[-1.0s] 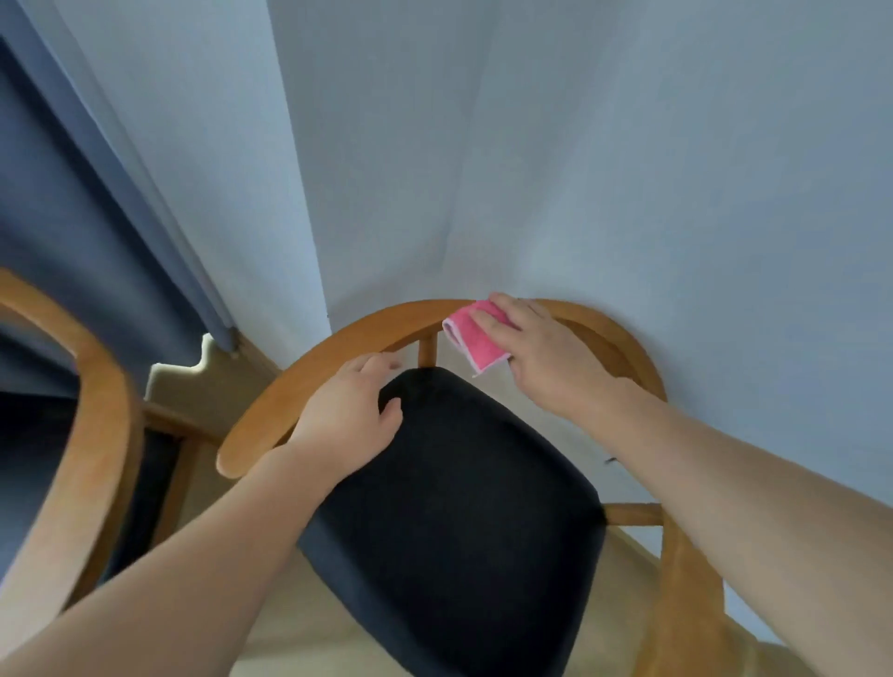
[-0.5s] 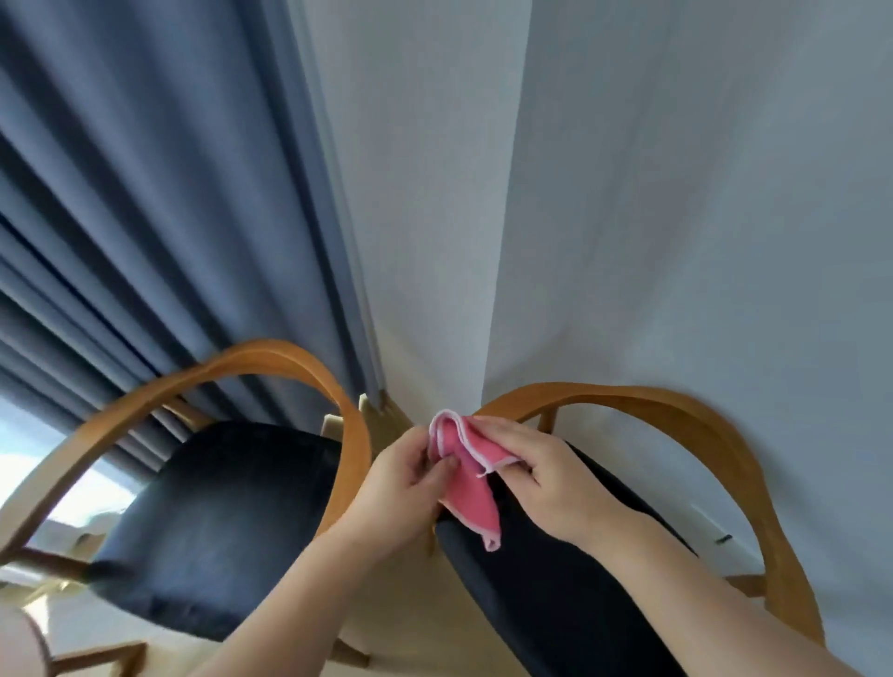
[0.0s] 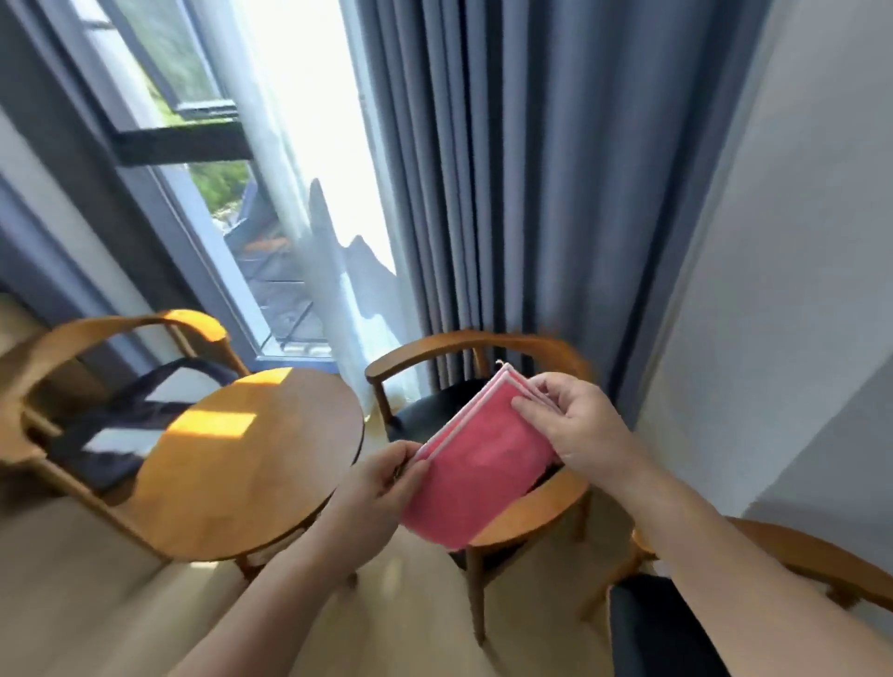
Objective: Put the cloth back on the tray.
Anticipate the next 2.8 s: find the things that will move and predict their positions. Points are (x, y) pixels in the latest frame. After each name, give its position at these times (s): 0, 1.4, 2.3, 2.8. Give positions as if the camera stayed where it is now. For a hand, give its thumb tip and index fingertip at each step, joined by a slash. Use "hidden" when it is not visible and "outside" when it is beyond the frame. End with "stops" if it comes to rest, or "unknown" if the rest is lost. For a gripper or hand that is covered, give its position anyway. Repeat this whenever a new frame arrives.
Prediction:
pink cloth: (477, 459) outside outside outside
left hand: (437, 457)/(450, 465) outside outside outside
right hand: (517, 397)/(511, 403) outside outside outside

